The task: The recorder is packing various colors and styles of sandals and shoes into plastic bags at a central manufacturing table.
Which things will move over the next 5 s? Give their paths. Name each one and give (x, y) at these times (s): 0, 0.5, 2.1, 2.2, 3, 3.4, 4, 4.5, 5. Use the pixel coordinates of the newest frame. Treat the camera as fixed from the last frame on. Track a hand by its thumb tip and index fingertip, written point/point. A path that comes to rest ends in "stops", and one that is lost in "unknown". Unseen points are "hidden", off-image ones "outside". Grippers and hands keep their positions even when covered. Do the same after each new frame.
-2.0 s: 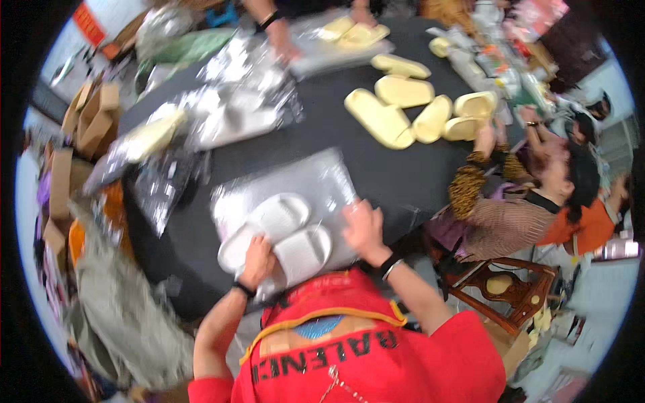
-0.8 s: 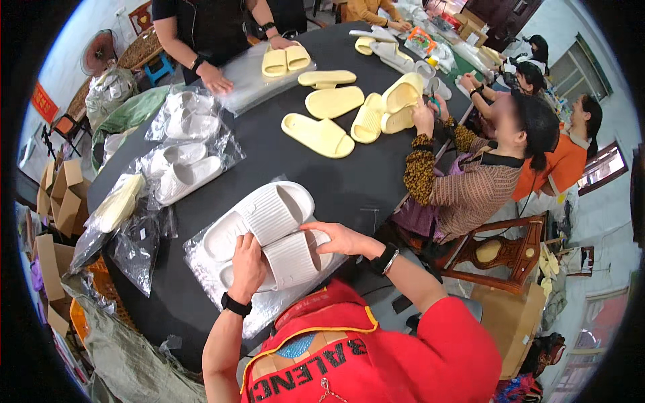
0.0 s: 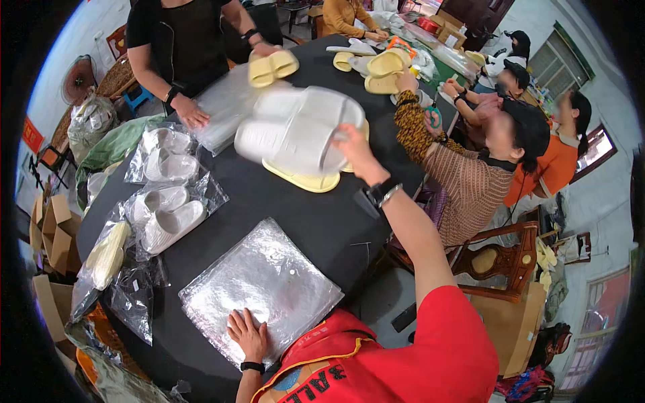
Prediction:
pair of white slide sandals: (300, 129) (388, 118) stops
pair of black slide sandals: hidden hidden outside outside outside (165, 335) (254, 294) stops
clear plastic bag: hidden hidden outside outside outside (152, 373) (242, 309) (257, 310) (253, 310)
left hand: (264, 327)/(243, 311) (265, 327)/(246, 313) (145, 402)/(138, 398) (151, 399)/(143, 395) (117, 378)/(123, 378) (106, 338)/(101, 329) (204, 335)/(200, 326) (219, 339)/(212, 329) (247, 313)/(238, 302)
right hand: (330, 142)/(332, 130) (288, 308)/(273, 284) (301, 305)/(288, 280) unknown

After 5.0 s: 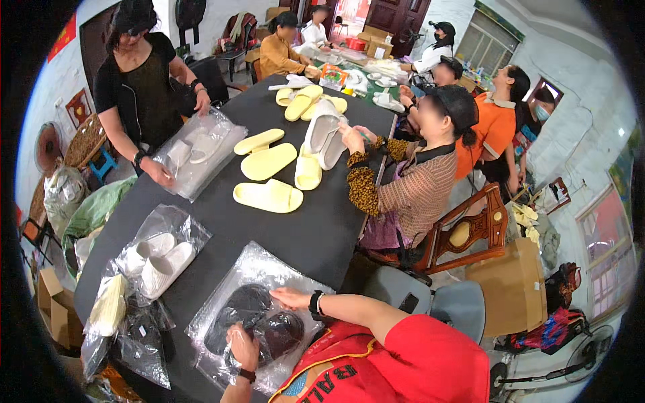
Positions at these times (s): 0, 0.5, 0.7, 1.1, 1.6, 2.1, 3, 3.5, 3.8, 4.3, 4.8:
pair of black slide sandals: (257, 324) (260, 333) (257, 339) (244, 361) (178, 347) (237, 310) (214, 357) (291, 304) (246, 266) (262, 182) (262, 182)
clear plastic bag: (257, 322) (248, 333) (248, 341) (251, 313) (255, 321) (265, 306) (265, 306) (265, 306) (265, 306) (265, 306) (257, 331)
left hand: (253, 336)/(242, 326) (256, 351)/(249, 342) (256, 348)/(247, 340) (235, 375)/(229, 367) (182, 373)/(170, 362) (236, 316)/(234, 312) (213, 378)/(201, 367) (274, 316)/(275, 305) (232, 264)/(229, 247) (280, 302)/(272, 285) (261, 355)/(238, 347)
right hand: (270, 292)/(275, 301) (277, 274)/(278, 280) (299, 287)/(303, 293) (309, 292)/(313, 295) (302, 293)/(302, 283) (309, 305)/(301, 304) (306, 328)/(290, 310) (312, 327)/(299, 312) (311, 329)/(289, 313) (319, 326)/(299, 314) (303, 292)/(294, 278)

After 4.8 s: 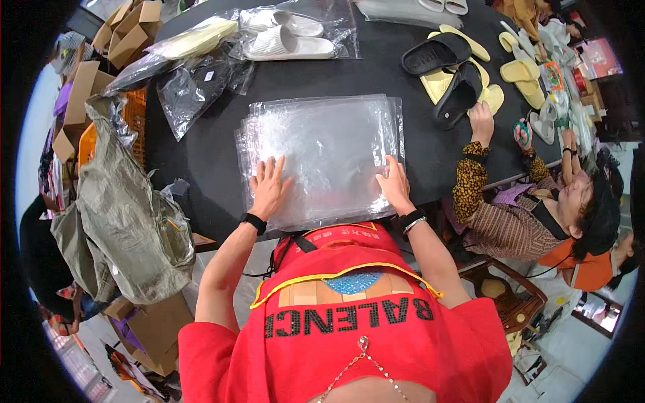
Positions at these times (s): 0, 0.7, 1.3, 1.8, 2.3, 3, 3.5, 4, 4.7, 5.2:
pair of black slide sandals: hidden hidden hidden (126, 135) (131, 126) (146, 114) (305, 159) (301, 159) (309, 153) (308, 154)
clear plastic bag: (322, 161) (317, 155) (309, 165) (322, 161) (322, 161) (322, 161) hidden hidden hidden hidden
clear plastic bag: hidden hidden hidden (128, 135) (131, 128) (147, 115) (305, 161) (303, 157) (303, 149) (296, 149)
stack of clear plastic bags: (322, 163) (317, 155) (308, 165) (322, 166) stops
gray-green woven sack: (126, 217) (126, 217) (126, 217) (112, 228) (104, 228) (112, 210) stops
left hand: (288, 182)/(280, 158) (262, 161)/(249, 147) (273, 129)/(269, 119) (155, 178)/(141, 172) (145, 143)/(121, 139) (87, 168)/(89, 153) (265, 120)/(276, 107) (242, 161)/(228, 149) (234, 124)/(244, 128) (230, 139)/(243, 132)
right hand: (381, 176)/(388, 158) (386, 154)/(397, 136) (369, 161)/(379, 142) (331, 213)/(337, 176) (338, 198)/(339, 174) (326, 209)/(333, 176) (353, 169)/(348, 168) (364, 158)/(368, 158) (375, 112)/(379, 109) (385, 127)/(380, 131)

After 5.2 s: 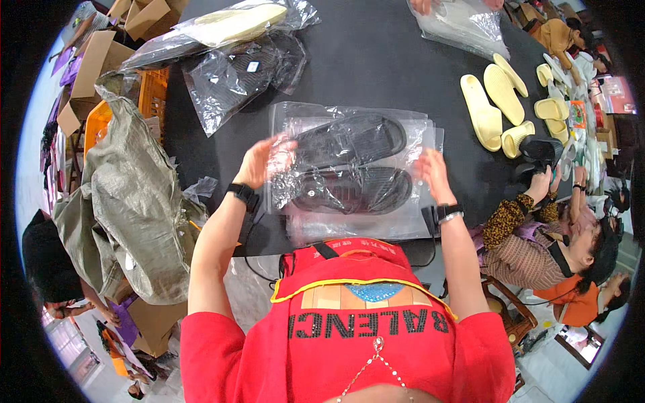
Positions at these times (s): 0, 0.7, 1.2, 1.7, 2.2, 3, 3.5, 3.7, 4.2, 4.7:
pair of black slide sandals: (348, 164) (356, 167) (252, 167) (322, 116) (345, 130) (283, 144) (474, 88) stops
clear plastic bag: (345, 163) (357, 171) (356, 173) (365, 182) (368, 178) stops
clear plastic bag: (242, 23) (242, 23) (242, 23) (242, 23) (242, 23) (242, 23) (242, 23) (242, 23) (248, 23) (255, 35)
left hand: (272, 141)/(287, 135) (357, 183)/(359, 164) (238, 169)/(239, 166) (289, 145)/(281, 142) (350, 133)/(349, 128) (275, 152)/(274, 147) (464, 133)/(480, 125) (388, 159)/(393, 148) (216, 56)/(203, 63) (243, 85)/(246, 82)
right hand: (431, 152)/(424, 154) (419, 191)/(417, 193) (423, 192)/(421, 196) (417, 213)/(419, 201) (417, 217)/(417, 211) (406, 216)/(410, 208) (414, 211)/(414, 206) (418, 212)/(419, 209) (384, 214)/(384, 210) (389, 224)/(391, 218)

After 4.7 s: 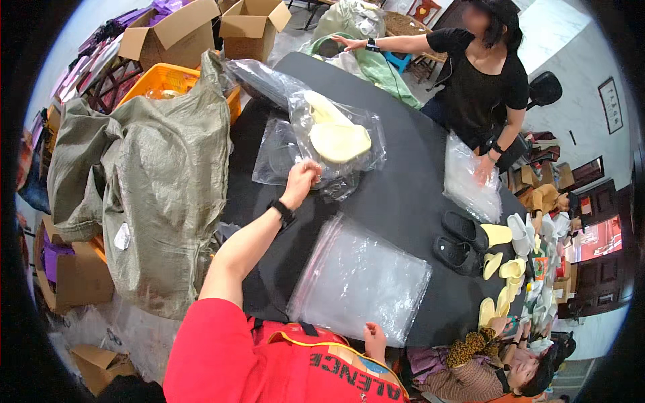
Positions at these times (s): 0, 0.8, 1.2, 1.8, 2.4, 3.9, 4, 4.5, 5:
pair of yellow slide sandals: (335, 131) (319, 237) (352, 243) (364, 275) (364, 275) (374, 280) (374, 280) (323, 264) (372, 250)
clear plastic bag: (338, 136) (318, 234) (337, 240) (366, 273) (366, 283) (363, 282) (365, 283) (354, 281) (362, 287)
left hand: (314, 172)/(319, 172) (286, 226)/(281, 224) (359, 286)/(368, 254) (301, 251)/(306, 249) (314, 277)/(338, 276) (362, 286)/(368, 281) (362, 286)/(369, 281) (305, 263)/(311, 259) (342, 245)/(352, 229)
right hand: (365, 329)/(367, 325) (322, 290)/(337, 269) (343, 287)/(326, 272) (400, 318)/(397, 315) (404, 322)/(404, 319) (390, 321)/(401, 313) (393, 323)/(406, 316) (390, 331)/(390, 328) (390, 332)/(392, 328)

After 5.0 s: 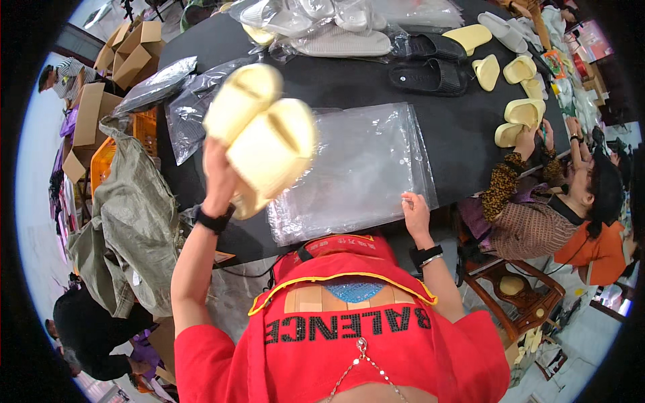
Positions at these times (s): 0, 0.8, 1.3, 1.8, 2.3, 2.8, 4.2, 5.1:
pair of yellow slide sandals: (260, 136) (293, 133) (261, 184) (349, 163) (461, 63) (471, 80) stops
bagged pair of black sandals: (197, 109) (197, 109) (197, 109) (197, 109) (197, 109) (197, 109) (283, 174) (284, 179)
left hand: (247, 151)/(243, 131) (291, 140)/(293, 135) (257, 192)/(258, 185) (340, 170)/(347, 160) (307, 187)/(311, 175) (204, 157)/(194, 158) (246, 214)/(245, 212) (266, 232)/(270, 220)
right hand: (406, 202)/(405, 196) (393, 198)/(395, 187) (368, 214)/(379, 175) (382, 185)/(382, 161) (440, 109)/(455, 103) (384, 189)/(384, 174) (366, 182)/(365, 174) (379, 176)/(378, 174)

